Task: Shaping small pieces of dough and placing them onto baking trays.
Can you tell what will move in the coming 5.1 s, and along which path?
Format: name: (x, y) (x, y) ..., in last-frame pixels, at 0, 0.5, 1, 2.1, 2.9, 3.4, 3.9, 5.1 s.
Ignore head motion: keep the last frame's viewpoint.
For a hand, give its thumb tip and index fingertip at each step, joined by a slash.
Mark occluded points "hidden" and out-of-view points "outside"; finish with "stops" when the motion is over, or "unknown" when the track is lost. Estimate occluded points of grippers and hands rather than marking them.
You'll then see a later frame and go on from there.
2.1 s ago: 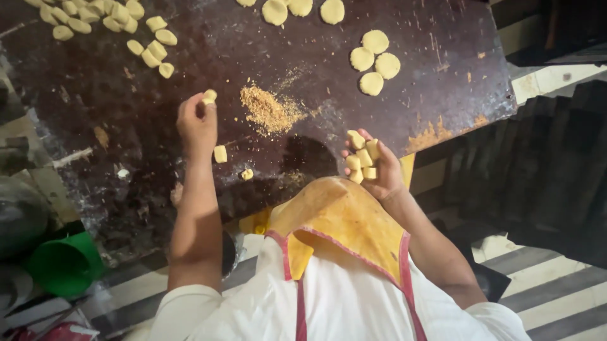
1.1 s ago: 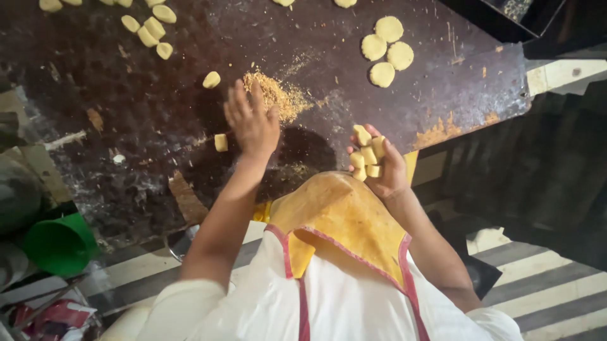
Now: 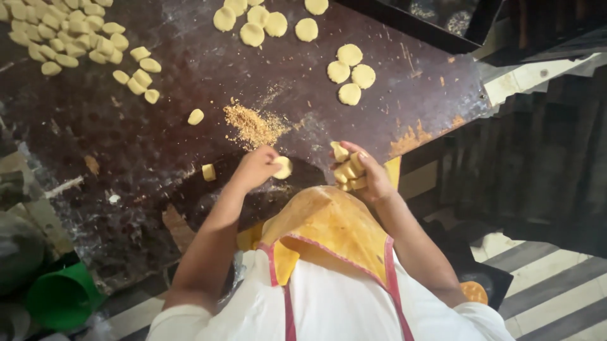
handful of dough pieces: (348, 168) (344, 171) (338, 170) (344, 172) (351, 170) (352, 170) (341, 178) (347, 176)
pale yellow dough piece: (282, 168) (319, 40) stops
pale yellow dough piece: hidden hidden (240, 138) (260, 162) (261, 161) (340, 58) hidden hidden
pale yellow dough piece: hidden hidden hidden hidden hidden (348, 155) (292, 148) hidden
left hand: (279, 163)/(274, 156) (329, 173)/(332, 145) (248, 141)/(236, 130) (254, 127)/(227, 114) (258, 158)/(257, 150) (324, 91)/(315, 67) (300, 154)/(294, 139) (252, 126)/(222, 112)
right hand: (361, 154)/(342, 144) (343, 158)/(328, 152) (341, 155)/(329, 149) (353, 154)/(339, 142) (358, 155)/(349, 154) (349, 158)/(345, 162) (336, 163)/(330, 160) (353, 158)/(345, 156)

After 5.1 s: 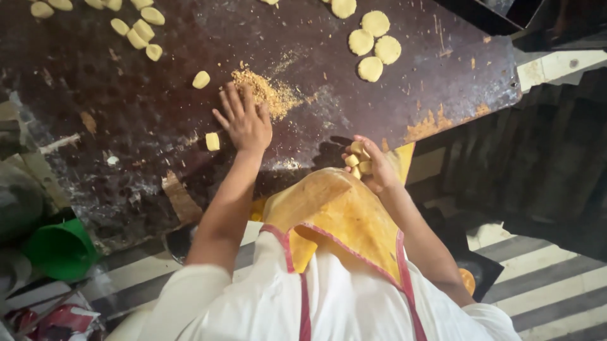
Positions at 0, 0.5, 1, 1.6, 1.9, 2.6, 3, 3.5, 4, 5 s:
handful of dough pieces: (358, 160) (358, 156) (362, 156) (346, 163) (346, 158) (350, 160) (351, 162) (364, 157) (363, 156) (353, 157)
pale yellow dough piece: hidden hidden (277, 131) (333, 30) stops
pale yellow dough piece: hidden hidden (368, 142) (326, 135) (280, 110) (270, 127) (265, 135) (283, 135) outside outside
pale yellow dough piece: hidden hidden hidden hidden hidden hidden hidden (361, 150) (350, 147) (276, 111)
left hand: (262, 98)/(231, 80) (274, 102)/(242, 80) (282, 133)/(273, 126) (330, 142)/(333, 127) (283, 114)/(278, 102) (268, 103)/(242, 79) (259, 101)/(230, 84) (281, 137)/(276, 130) (349, 145)/(358, 116) (282, 115)/(270, 100)
right hand: (366, 142)/(358, 138) (365, 143)/(356, 135) (367, 143)/(358, 144) (341, 141)/(333, 142) (347, 148)/(341, 143) (350, 161)/(345, 149) (351, 164)/(346, 151) (365, 155)/(365, 142) (355, 152)/(358, 136) (352, 148)/(348, 138)

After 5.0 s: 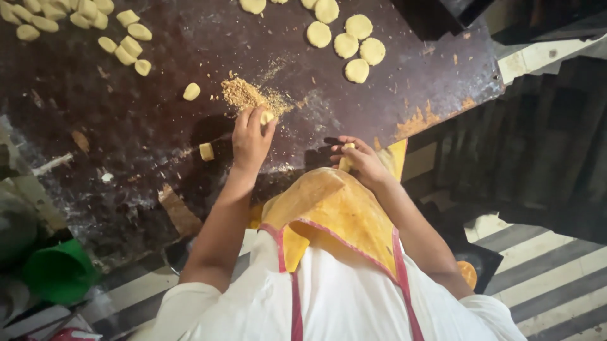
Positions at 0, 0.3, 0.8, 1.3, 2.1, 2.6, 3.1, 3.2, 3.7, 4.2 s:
pale yellow dough piece: (267, 117) (262, 127) (260, 134) (258, 140) (336, 102) hidden hidden hidden hidden hidden
pale yellow dough piece: hidden hidden hidden hidden (345, 144) (304, 126) (252, 136) (249, 142) (254, 140) (241, 144)
left hand: (274, 121)/(261, 107) (269, 133)/(259, 117) (259, 108)/(228, 86) (250, 107)/(220, 91) (331, 119)/(339, 103) (311, 135)/(308, 120) (259, 137)/(248, 125) (258, 147)/(245, 132) (250, 107)/(218, 88) (237, 110)/(209, 94)

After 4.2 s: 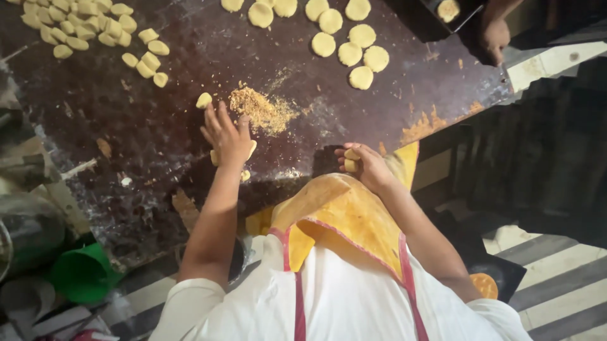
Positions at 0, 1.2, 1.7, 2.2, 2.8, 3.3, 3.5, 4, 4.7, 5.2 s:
pale yellow dough piece: (250, 149) (301, 146) hidden hidden hidden hidden hidden hidden hidden hidden
pale yellow dough piece: hidden (348, 146) (329, 153) (255, 121) (254, 133) (253, 143) (249, 144) (320, 149) hidden hidden
pale yellow dough piece: hidden hidden hidden (342, 162) (344, 147) (357, 150) (364, 144) (357, 145) (272, 124) (263, 128)
left hand: (247, 116)/(221, 102) (298, 142)/(305, 132) (327, 168)/(331, 145) (264, 125)/(255, 114) (251, 113)/(223, 94) (247, 113)/(218, 98) (236, 126)/(232, 125) (315, 144)/(321, 137) (278, 130)/(268, 115) (270, 133)/(261, 120)
right hand: (355, 147)/(345, 145) (350, 145)/(347, 138) (330, 156)/(330, 135) (339, 147)/(335, 141) (346, 143)/(339, 139) (360, 147)/(353, 140) (362, 144)/(361, 135) (355, 144)/(352, 139) (356, 120)/(360, 106) (366, 119)/(364, 112)

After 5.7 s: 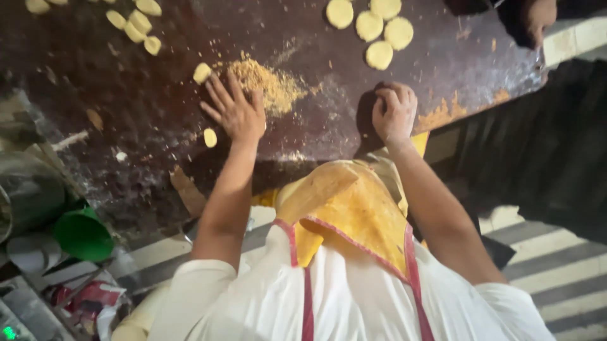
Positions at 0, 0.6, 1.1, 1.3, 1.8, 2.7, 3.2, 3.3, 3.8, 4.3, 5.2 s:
pale yellow dough piece: (263, 115) (259, 126) (267, 116) (319, 123) hidden hidden hidden hidden hidden hidden hidden
pale yellow dough piece: (210, 137) (210, 137) (210, 137) (210, 137) (210, 137) (235, 106) (243, 125) (242, 124) (265, 117) outside outside
pale yellow dough piece: (202, 73) (202, 73) (202, 73) (202, 73) (202, 73) (202, 73) (202, 73) (202, 73) (202, 73) (202, 73) (239, 60)
left hand: (256, 88)/(227, 68) (249, 84)/(219, 70) (271, 121)/(261, 113) (318, 120)/(319, 108) (243, 130)/(229, 112) (245, 107)/(231, 95) (233, 85)/(199, 68) (232, 82)/(196, 66) (261, 118)/(254, 109) (278, 60)/(271, 43) (245, 63)/(233, 49)

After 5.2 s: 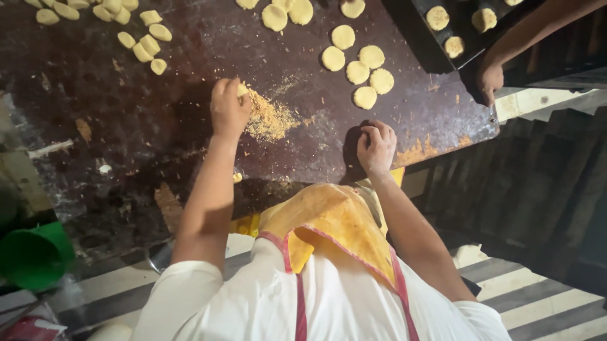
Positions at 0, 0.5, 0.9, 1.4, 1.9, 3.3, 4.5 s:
pale yellow dough piece: (241, 90) (234, 146) (233, 149) (232, 153) (212, 165) hidden hidden
left hand: (246, 93)/(236, 80) (240, 147)/(228, 135) (239, 113)/(211, 96) (228, 117)/(198, 103) (185, 127)/(166, 117) (327, 114)/(324, 105) outside
right hand: (364, 135)/(364, 129) (364, 134)/(364, 128) (363, 132)/(363, 126) (363, 135)/(362, 130) (363, 135)/(363, 129) (313, 150)/(310, 111) (196, 105)/(187, 85)

